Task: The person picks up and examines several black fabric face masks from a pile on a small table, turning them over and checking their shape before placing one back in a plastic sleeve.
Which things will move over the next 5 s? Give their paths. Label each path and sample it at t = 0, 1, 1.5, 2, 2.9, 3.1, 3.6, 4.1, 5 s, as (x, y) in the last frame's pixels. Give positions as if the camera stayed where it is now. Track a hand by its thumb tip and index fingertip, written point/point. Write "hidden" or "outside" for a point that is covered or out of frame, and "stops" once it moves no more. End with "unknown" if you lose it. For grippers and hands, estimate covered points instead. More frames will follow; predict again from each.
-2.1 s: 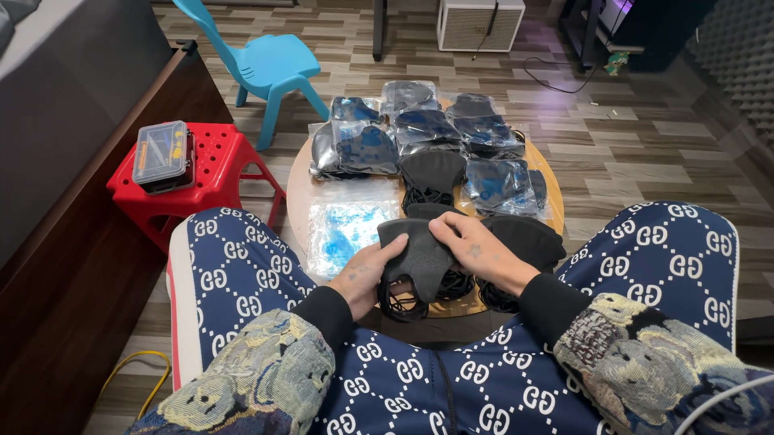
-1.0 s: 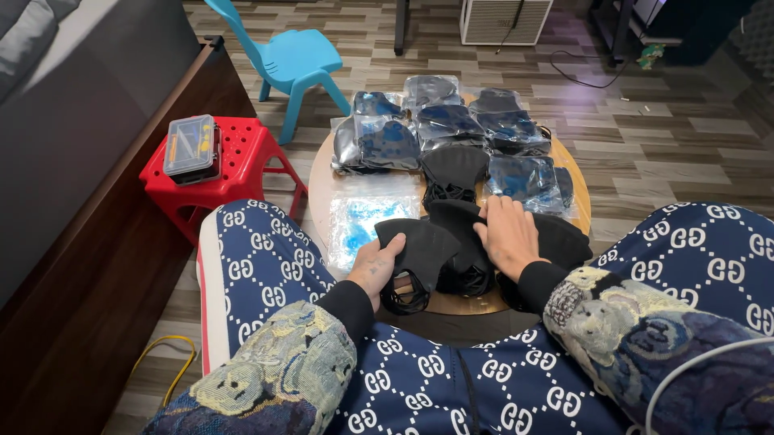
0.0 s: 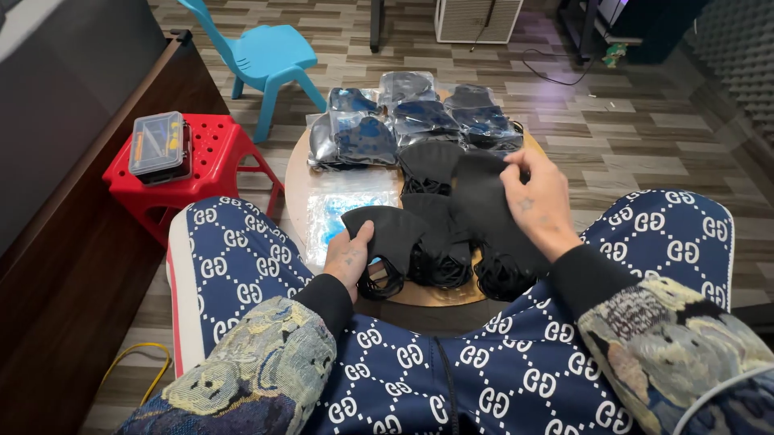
stack of black face masks: (387, 240) (415, 260) (416, 247) (417, 248) (397, 252) (397, 249) (397, 249) (392, 246) (412, 259)
black fabric face mask: (486, 201) (420, 244) hidden hidden hidden hidden hidden hidden hidden
black fabric face mask: (433, 220) (433, 220) (433, 220) (433, 220) (433, 220) (433, 220) (422, 213) (448, 205) (410, 238)
left hand: (378, 215)/(362, 225) (410, 207)/(410, 232) (377, 195)/(396, 202) (378, 196)/(398, 199) (391, 227)/(383, 239) (388, 225)/(378, 236) (391, 224)/(378, 236) (386, 220)/(374, 232) (405, 214)/(401, 230)
right hand: (503, 170)/(496, 163) (431, 230)/(436, 220) (434, 216)/(428, 239) (433, 217)/(423, 235) (436, 224)/(439, 225) (444, 233)/(451, 215) (451, 227)/(463, 206) (486, 192)/(485, 189) (440, 233)/(446, 233)

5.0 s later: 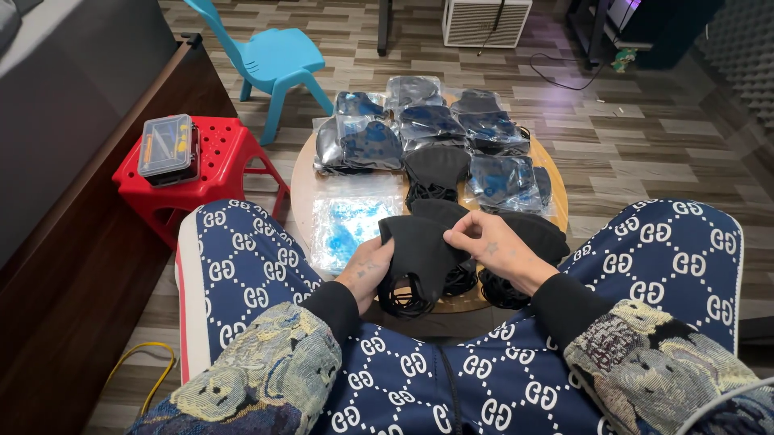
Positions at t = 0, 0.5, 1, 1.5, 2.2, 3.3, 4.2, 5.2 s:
stack of black face masks: (417, 263) (424, 259) (427, 254) (432, 263) (437, 236) (435, 235) (443, 219) (469, 221)
clear plastic sleeve: (356, 225) (356, 225) (356, 225) (356, 225) (356, 225) (356, 225) (372, 158) (432, 224)
left hand: (412, 218)/(406, 234) (411, 223)/(408, 233) (394, 208)/(411, 204) (414, 237)/(408, 229) (339, 221)/(321, 218) (340, 217)/(322, 218) (371, 187)/(359, 186) (424, 226)/(418, 215)
right hand: (446, 237)/(452, 238) (439, 228)/(440, 243) (440, 220)/(430, 243) (439, 225)/(442, 239) (440, 222)/(443, 229) (441, 224)/(444, 231) (454, 198)/(456, 205) (459, 217)/(473, 218)

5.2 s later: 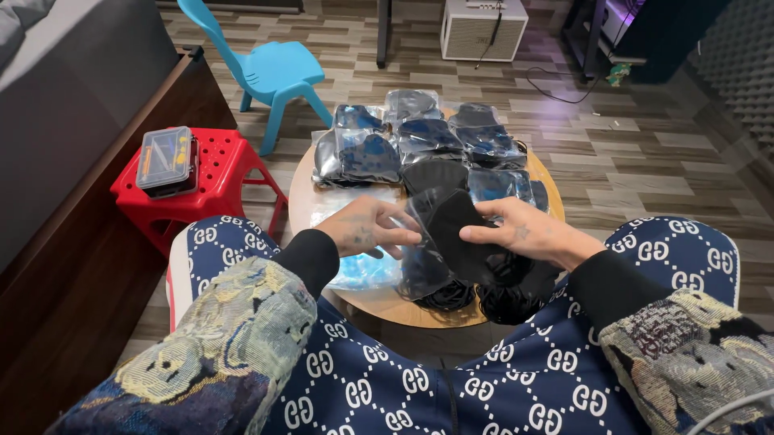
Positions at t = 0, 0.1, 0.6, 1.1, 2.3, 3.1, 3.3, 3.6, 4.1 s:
stack of black face masks: (467, 239) (464, 241) (452, 245) (444, 268) (430, 253) (416, 199) (428, 197) (438, 200) (502, 171)
clear plastic sleeve: (429, 245) (429, 246) (429, 247) (434, 258) (429, 249) (411, 188) (426, 185) (434, 193) (490, 166)
left hand: (422, 245)/(416, 233) (424, 246)/(419, 230) (422, 237)/(417, 230) (431, 238)/(422, 189) (433, 242)/(420, 244) (407, 190)/(398, 197) (396, 185)/(396, 194) (415, 210)/(411, 207) (416, 207)/(417, 205)
right hand: (457, 236)/(471, 237) (458, 239)/(475, 239) (450, 247)/(454, 241) (454, 256)/(455, 259) (424, 247)/(438, 257) (428, 228)/(429, 234) (450, 224)/(455, 231) (477, 212)/(477, 217) (547, 189)/(554, 189)

